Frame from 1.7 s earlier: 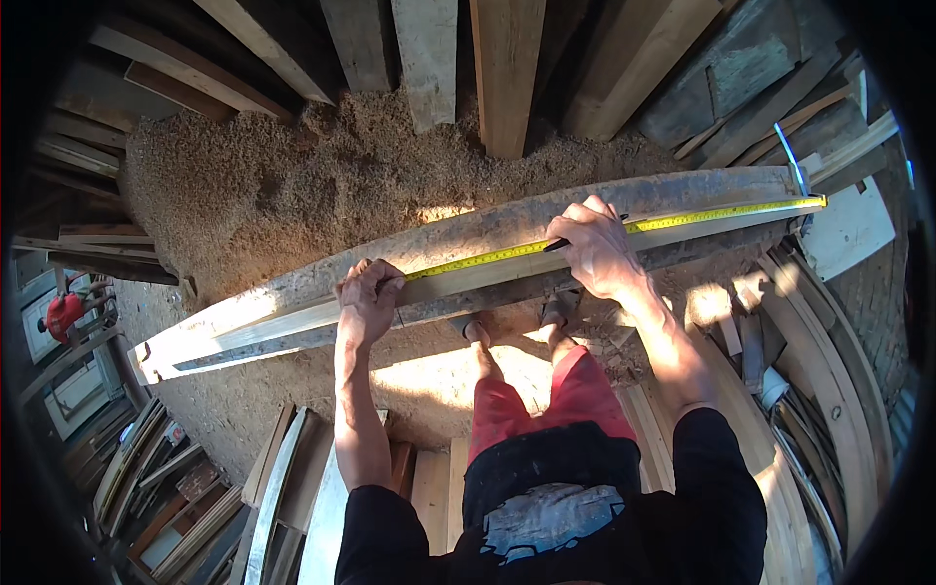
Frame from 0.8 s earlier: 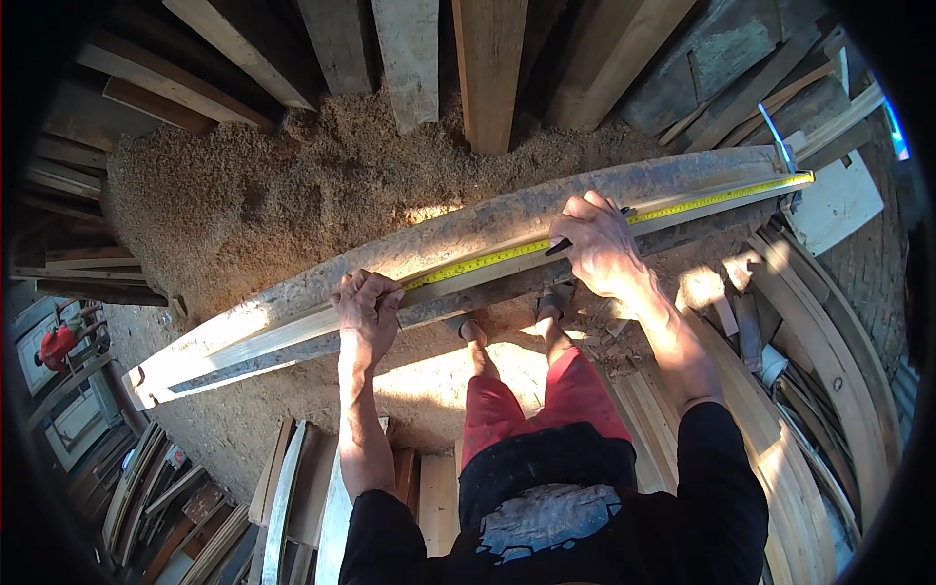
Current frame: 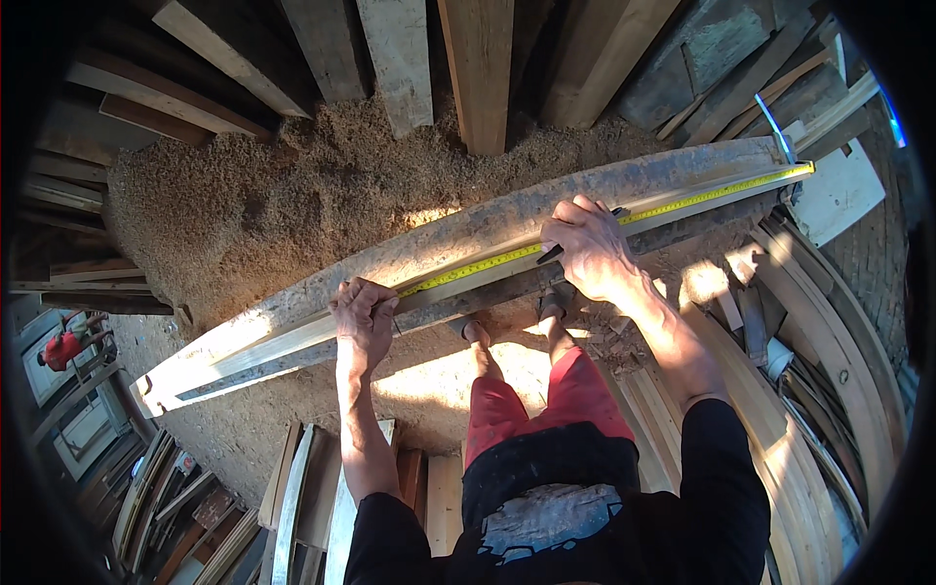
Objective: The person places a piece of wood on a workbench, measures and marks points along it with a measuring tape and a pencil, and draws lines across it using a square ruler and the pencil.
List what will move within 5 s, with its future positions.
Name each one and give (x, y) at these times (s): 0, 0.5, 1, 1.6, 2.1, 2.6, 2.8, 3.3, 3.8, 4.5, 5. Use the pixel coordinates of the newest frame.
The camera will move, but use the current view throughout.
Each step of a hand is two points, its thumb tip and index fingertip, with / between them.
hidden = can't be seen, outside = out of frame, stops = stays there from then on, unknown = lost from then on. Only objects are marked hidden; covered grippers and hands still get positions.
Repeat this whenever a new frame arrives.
black pencil: (562, 249) (560, 248) (565, 240) (564, 242) (566, 242) (567, 243) (570, 241) (550, 286) (501, 317) stops
right hand: (562, 249)/(552, 243) (560, 248)/(552, 242) (566, 245)/(557, 229) (566, 246)/(557, 233) (568, 246)/(558, 235) (568, 243)/(560, 236) (568, 240)/(557, 225) (532, 297)/(529, 245) (470, 297)/(466, 286) (462, 296)/(464, 289) (461, 297)/(461, 288)

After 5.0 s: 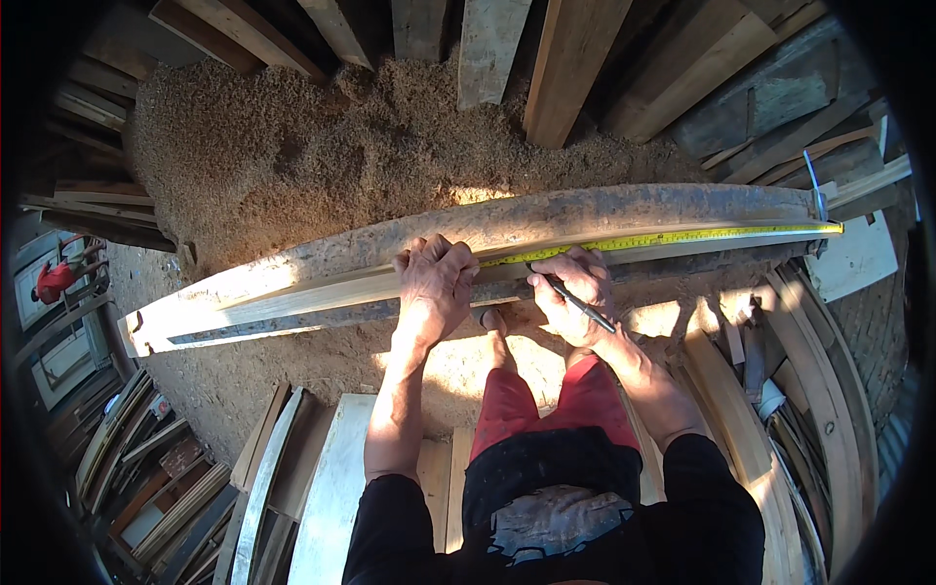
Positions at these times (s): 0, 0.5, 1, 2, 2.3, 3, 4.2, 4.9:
black pencil: (573, 300) (574, 298) (574, 297) (581, 296) (581, 295) (583, 294) (640, 272) (642, 292)
right hand: (535, 279)/(540, 270) (535, 281)/(540, 272) (536, 278)/(540, 271) (543, 276)/(547, 269) (543, 278)/(546, 271) (542, 276)/(545, 271) (620, 249)/(623, 237) (609, 274)/(612, 260)

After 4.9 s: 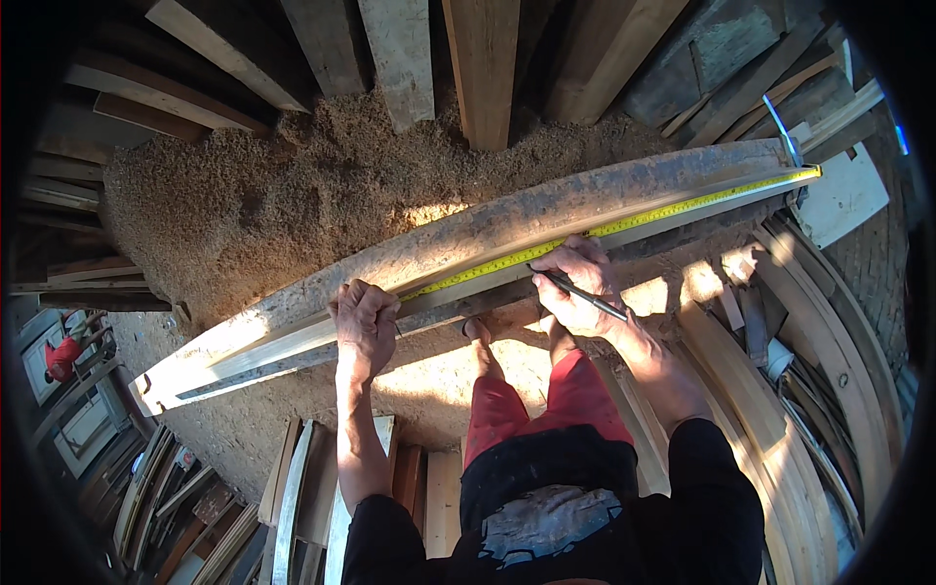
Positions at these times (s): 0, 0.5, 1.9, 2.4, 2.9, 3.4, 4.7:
yellow measuring tape: (548, 247) (544, 248) (568, 241) (576, 237) (676, 207) (708, 194) (772, 205)
black pencil: (579, 292) (576, 292) (624, 248) (609, 259) (734, 225) (799, 191) (759, 221)
long pale wood piece: (459, 288) (459, 288) (459, 288) (459, 288) (459, 288) (459, 288) (606, 221)
left hand: (391, 307)/(391, 306) (392, 305)/(391, 305) (389, 305)/(386, 305) (382, 305)/(379, 305) (370, 305)/(368, 303) (342, 317)/(338, 316) (661, 232)/(649, 186)
right hand: (541, 280)/(540, 266) (538, 279)/(538, 266) (600, 227)/(602, 215) (588, 232)/(592, 224) (727, 191)/(735, 182) (807, 162)/(803, 181) (761, 208)/(763, 206)

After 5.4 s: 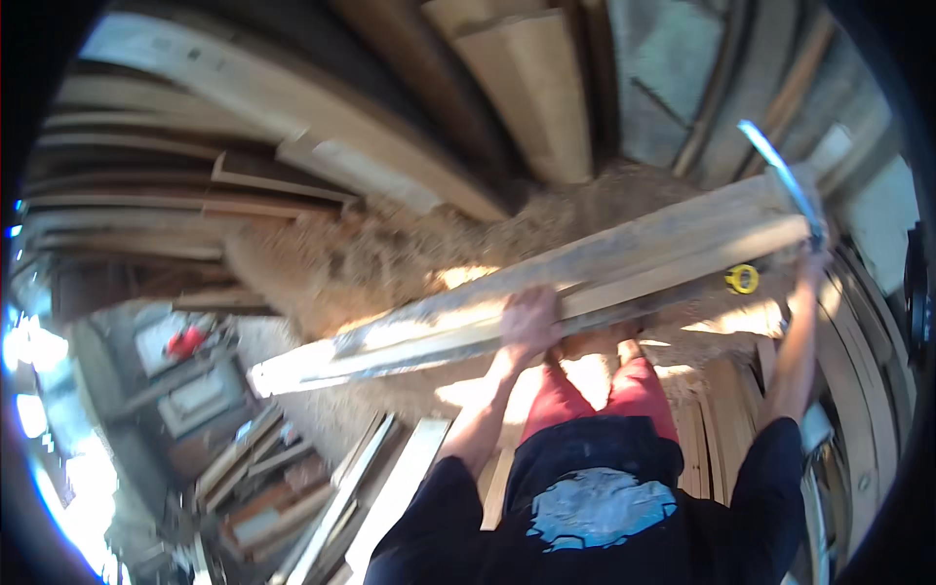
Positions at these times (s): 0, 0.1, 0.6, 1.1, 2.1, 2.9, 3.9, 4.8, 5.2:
black pencil: (744, 279) (744, 277) (747, 269) (522, 317) (490, 348) (444, 356) (455, 351) (450, 351) (468, 378)
metal square ruler: (787, 175) (805, 187) (648, 183) (390, 320) (425, 325) (388, 322) (396, 311) stops
long pale wood piece: (563, 304) (554, 305) (511, 318) (446, 329) (471, 313) (437, 332) stops
left hand: (552, 319)/(547, 303) (566, 313)/(563, 292) (579, 309)/(576, 281) (432, 347)/(419, 328) (427, 343)/(412, 329) (422, 379)/(414, 333) (425, 368)/(435, 347) stops
right hand: (810, 244)/(817, 250) (822, 248)/(822, 255) (763, 258)/(759, 242) (504, 313)/(504, 312) (482, 356)/(488, 359) (429, 366)/(434, 362) (436, 355)/(442, 350) (432, 356)/(439, 350) (456, 371)/(458, 366)

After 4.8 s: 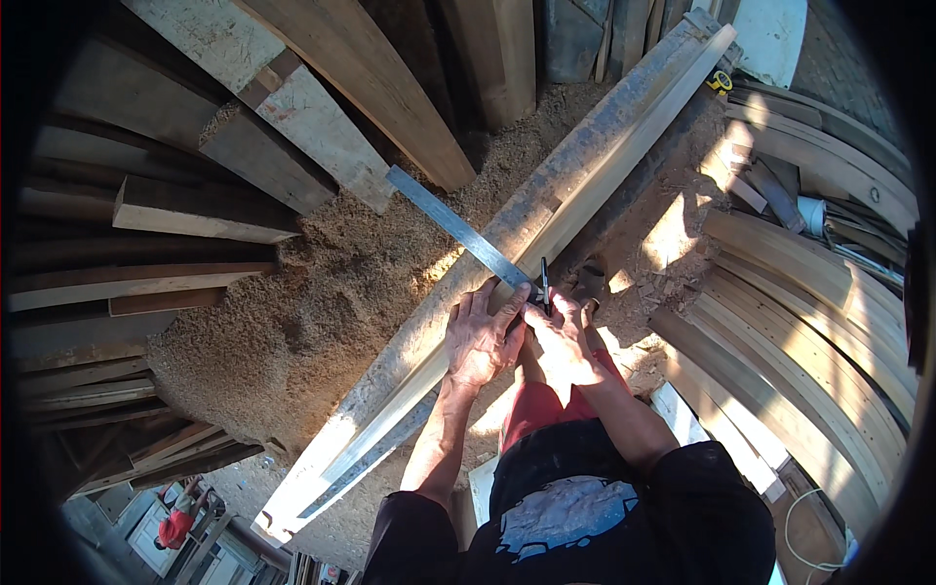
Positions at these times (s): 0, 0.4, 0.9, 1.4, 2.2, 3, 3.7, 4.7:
black pencil: (546, 284) (603, 281) (562, 284) (564, 284) (536, 307) (532, 315) (511, 332) (512, 328)
metal square ruler: (469, 240) (469, 240) (469, 239) (470, 238) (451, 260) (456, 282) (430, 284) (433, 281)
long pale wood piece: (506, 285) (507, 285) (507, 286) (509, 285) (502, 291) (480, 313) (472, 324) (470, 325)
left hand: (520, 330)/(528, 287) (517, 327)/(528, 287) (521, 330)/(526, 287) (522, 330)/(527, 285) (508, 342)/(505, 307) (478, 342)/(442, 319) (483, 371)/(485, 329) (487, 370)/(487, 327)
right hand: (527, 304)/(527, 297) (585, 281)/(578, 280) (547, 282)/(541, 272) (545, 280)/(539, 270) (517, 318)/(521, 319) (520, 333)/(523, 331) (488, 352)/(490, 347) (492, 346)/(492, 342)

